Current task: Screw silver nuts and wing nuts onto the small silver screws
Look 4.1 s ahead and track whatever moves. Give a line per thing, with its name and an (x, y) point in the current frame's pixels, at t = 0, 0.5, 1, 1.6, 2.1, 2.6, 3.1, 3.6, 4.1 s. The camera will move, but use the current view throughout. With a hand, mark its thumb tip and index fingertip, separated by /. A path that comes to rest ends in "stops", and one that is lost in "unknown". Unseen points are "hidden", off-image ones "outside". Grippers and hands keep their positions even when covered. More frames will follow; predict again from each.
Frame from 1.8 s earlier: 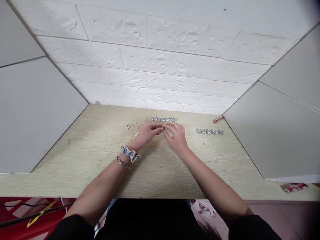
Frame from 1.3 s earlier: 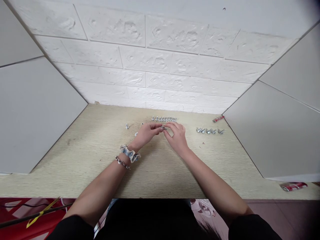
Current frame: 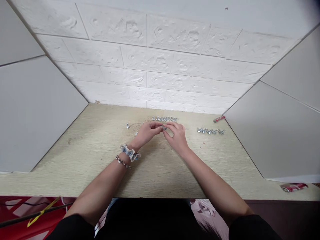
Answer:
right hand: (164, 131)/(162, 126) (164, 131)/(163, 127) (163, 133)/(162, 130) (162, 133)/(161, 131) (162, 132)/(162, 129) (162, 132)/(160, 129) (162, 133)/(161, 131) (163, 130)/(164, 127) (165, 127)/(165, 136)

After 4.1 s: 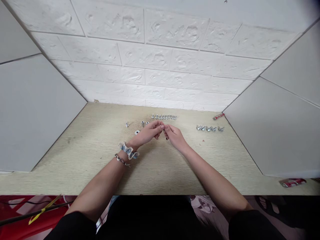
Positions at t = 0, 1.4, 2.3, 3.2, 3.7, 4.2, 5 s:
right hand: (164, 125)/(164, 134) (164, 126)/(161, 127) (165, 124)/(165, 133) (166, 122)/(168, 136) (165, 129)/(163, 129) (170, 120)/(166, 137) (165, 123)/(164, 131)

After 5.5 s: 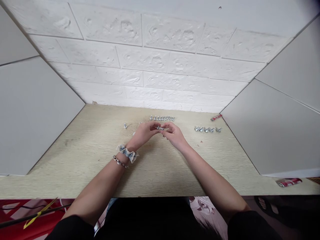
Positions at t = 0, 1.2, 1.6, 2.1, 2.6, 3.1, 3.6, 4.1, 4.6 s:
right hand: (161, 131)/(161, 129) (161, 126)/(162, 133) (163, 132)/(160, 129) (166, 122)/(165, 137) (161, 128)/(163, 130) (163, 133)/(162, 125) (164, 124)/(164, 134) (160, 129)/(163, 128) (162, 129)/(161, 125)

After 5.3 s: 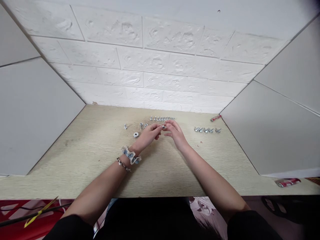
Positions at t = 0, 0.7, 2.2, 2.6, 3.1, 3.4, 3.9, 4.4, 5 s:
small silver screw: (162, 127) hidden (135, 112) (135, 112) (149, 118) (160, 129) (159, 128) (159, 128) (158, 132)
silver hex nut: (164, 127) hidden (156, 141) (143, 130) stops
left hand: (164, 126)/(162, 133) (164, 131)/(165, 132) (135, 108)/(137, 111) (136, 109)/(137, 111) (150, 116)/(150, 119) (163, 126)/(160, 131) (164, 127)/(159, 130) (163, 129)/(158, 130) (157, 129)/(157, 131)
right hand: (166, 125)/(164, 124) (163, 125)/(164, 134) (156, 137)/(155, 139) (159, 142)/(152, 140) (158, 136)/(155, 134) (158, 133)/(161, 134) (161, 130)/(161, 132) (160, 133)/(160, 131) (158, 135)/(159, 135)

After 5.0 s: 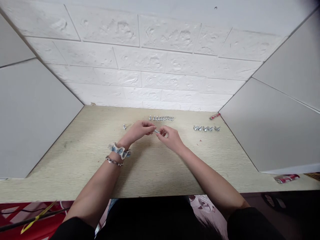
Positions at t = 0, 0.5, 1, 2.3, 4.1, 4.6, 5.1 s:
small silver screw: (157, 132) (165, 123) (166, 122) (183, 117) (177, 121) stops
flat silver washer: (154, 129) (135, 132) hidden hidden hidden hidden hidden
left hand: (156, 128)/(156, 131) (135, 133)/(135, 133) (136, 135)/(135, 138) (135, 135)/(137, 136) stops
right hand: (157, 134)/(158, 135) (167, 122)/(164, 127) (167, 122)/(164, 126) (182, 118)/(181, 117) unknown

